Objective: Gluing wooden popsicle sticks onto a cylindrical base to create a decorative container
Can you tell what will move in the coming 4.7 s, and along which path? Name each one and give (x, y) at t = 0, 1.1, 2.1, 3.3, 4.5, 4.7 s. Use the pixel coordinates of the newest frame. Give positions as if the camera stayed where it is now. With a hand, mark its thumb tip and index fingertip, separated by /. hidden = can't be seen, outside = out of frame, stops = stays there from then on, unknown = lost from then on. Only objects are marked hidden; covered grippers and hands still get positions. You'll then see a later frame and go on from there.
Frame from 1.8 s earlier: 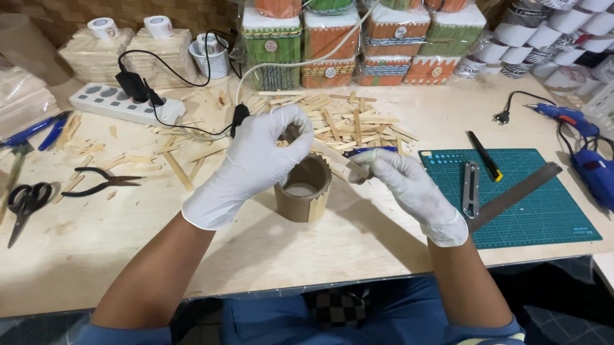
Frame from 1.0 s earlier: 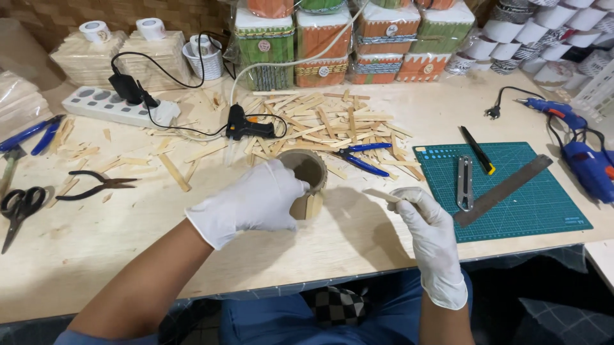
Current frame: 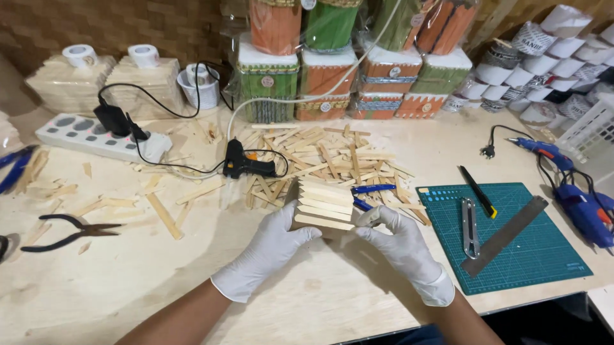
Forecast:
left hand: (328, 232)/(316, 199) (310, 232)/(317, 212) (311, 231)/(317, 212) (314, 225)/(316, 206) stops

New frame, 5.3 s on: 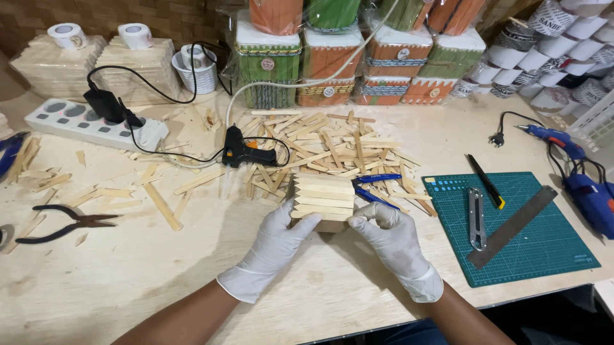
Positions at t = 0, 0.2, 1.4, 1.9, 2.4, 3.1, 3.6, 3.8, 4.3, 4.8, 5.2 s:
cardboard cylinder partly covered with popsicle sticks: (321, 200) (318, 195) (285, 176) (280, 171) (280, 172) (283, 175) (283, 177) (283, 176) (286, 178) (289, 180) (292, 180)
wooden popsicle stick: (327, 217) (327, 211) (298, 185) (294, 181) (294, 182) (296, 184) (295, 185) (296, 185) (299, 188) (302, 191) (305, 193)
blue-handled flush cutters: (370, 187) (370, 187) (345, 201) (338, 191) (338, 191) (338, 193) (338, 192) (339, 191) (341, 195) (341, 198) (344, 201)
left hand: (321, 212)/(316, 194) (317, 208)/(313, 191) (287, 191)/(275, 169) (281, 189)/(274, 167) (281, 189)/(275, 170) (284, 190)/(271, 170) (280, 191)/(268, 171) (283, 191)/(273, 172) (284, 194)/(274, 174) (287, 197)/(278, 177) (291, 196)/(282, 175)
right hand: (345, 221)/(348, 217) (370, 196)/(362, 192) (347, 211)/(341, 207) (342, 203)/(336, 189) (343, 204)/(338, 191) (338, 202)/(337, 187) (343, 201)/(336, 188) (342, 201)/(336, 186) (343, 207)/(341, 189) (343, 207)/(340, 193) (344, 210)/(341, 206)

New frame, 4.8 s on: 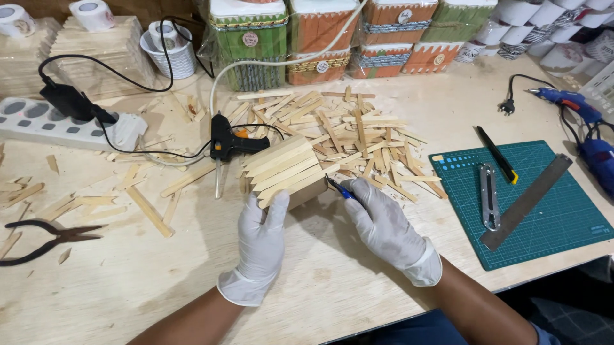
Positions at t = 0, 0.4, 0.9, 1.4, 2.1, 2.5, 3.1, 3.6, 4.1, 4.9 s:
cardboard cylinder partly covered with popsicle sticks: (284, 172) (287, 173) (288, 174) (288, 176) (289, 218) (306, 209) stops
wooden popsicle stick: (299, 184) (304, 187) (304, 189) (304, 187) (355, 146) (354, 139) (357, 149) (363, 155) (364, 147) (370, 150)
blue-handled flush cutters: (344, 192) (347, 194) (346, 197) (348, 197) (389, 169) (386, 161) (383, 168) (387, 182) (387, 178) (386, 173)
left hand: (284, 193)/(271, 171) (288, 193)/(276, 169) (290, 196)/(276, 171) (292, 197)/(274, 170) (320, 240)/(304, 227) (349, 212)/(331, 179) (364, 142)/(353, 160) (370, 149)/(364, 175) (372, 143)/(368, 167) (377, 146)/(364, 175)
right hand: (346, 199)/(341, 183) (347, 202)/(343, 196) (344, 201)/(348, 205) (342, 198)/(345, 204) (390, 172)/(380, 182) (391, 167)/(384, 173) (384, 173)/(377, 173) (369, 185)/(385, 174) (383, 182)/(384, 173) (394, 178)/(381, 163)

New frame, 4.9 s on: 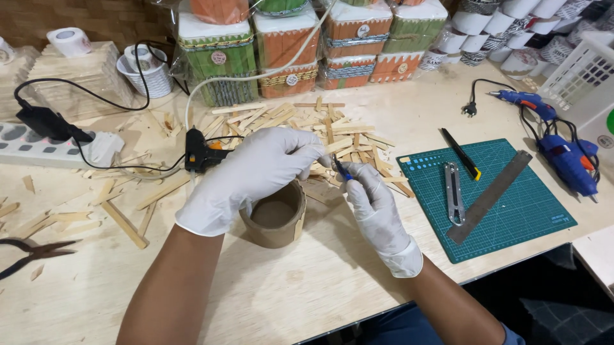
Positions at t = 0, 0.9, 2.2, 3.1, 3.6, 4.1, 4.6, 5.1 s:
wooden popsicle stick: (318, 151) (312, 154) (313, 158) (314, 159) (318, 160) (309, 153) (305, 136) (307, 150)
left hand: (323, 147)/(314, 174) (316, 154)/(314, 173) (321, 157)/(310, 179) (322, 160)/(308, 180) (324, 162)/(311, 182) (312, 151)/(308, 168) (303, 134)/(305, 153) (310, 155)/(316, 163)
right hand: (352, 178)/(342, 166) (352, 177)/(340, 172) (351, 181)/(338, 185) (345, 180)/(330, 201) (348, 186)/(345, 199) (338, 184)/(345, 176) (342, 181)/(340, 179) (340, 182)/(339, 174)

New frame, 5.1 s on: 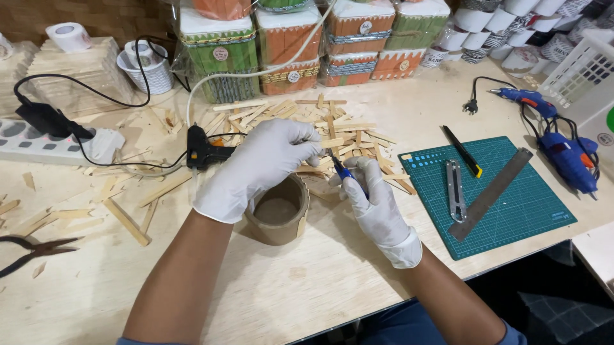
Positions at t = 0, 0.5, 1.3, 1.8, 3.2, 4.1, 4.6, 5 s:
wooden popsicle stick: (311, 147) (315, 147) (317, 151) (321, 154) (327, 141) (306, 143) (300, 130) (298, 133)
blue-handled flush cutters: (343, 173) (345, 172) (349, 175) (352, 177) (372, 127) (350, 151) (346, 146) (332, 157)
left hand: (313, 151)/(319, 159) (319, 153)/(326, 160) (321, 153)/(331, 160) (325, 161)/(336, 166) (322, 145)/(330, 140) (305, 149)/(307, 150) (302, 139)/(309, 138) (304, 136)/(311, 134)
right hand: (343, 178)/(341, 170) (345, 178)/(338, 166) (344, 180)/(341, 167) (348, 180)/(346, 181) (344, 138)/(347, 128) (341, 145)/(346, 140) (330, 146)/(330, 138) (321, 157)/(312, 148)

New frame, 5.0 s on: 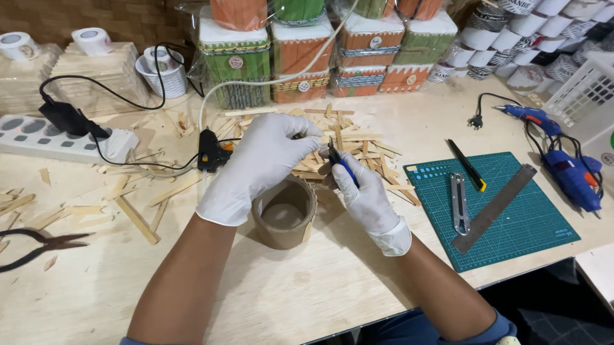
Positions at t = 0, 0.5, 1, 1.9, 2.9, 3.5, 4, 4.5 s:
wooden popsicle stick: (311, 140) (314, 142) (316, 144) (315, 142) (323, 137) (319, 140) (319, 144) (321, 147)
right hand: (331, 165)/(322, 155) (334, 165)/(325, 154) (338, 168)/(331, 163) (345, 156)/(334, 170) (341, 162)/(339, 161) (340, 165)/(335, 156) (337, 165)/(325, 162) (340, 167)/(332, 175)

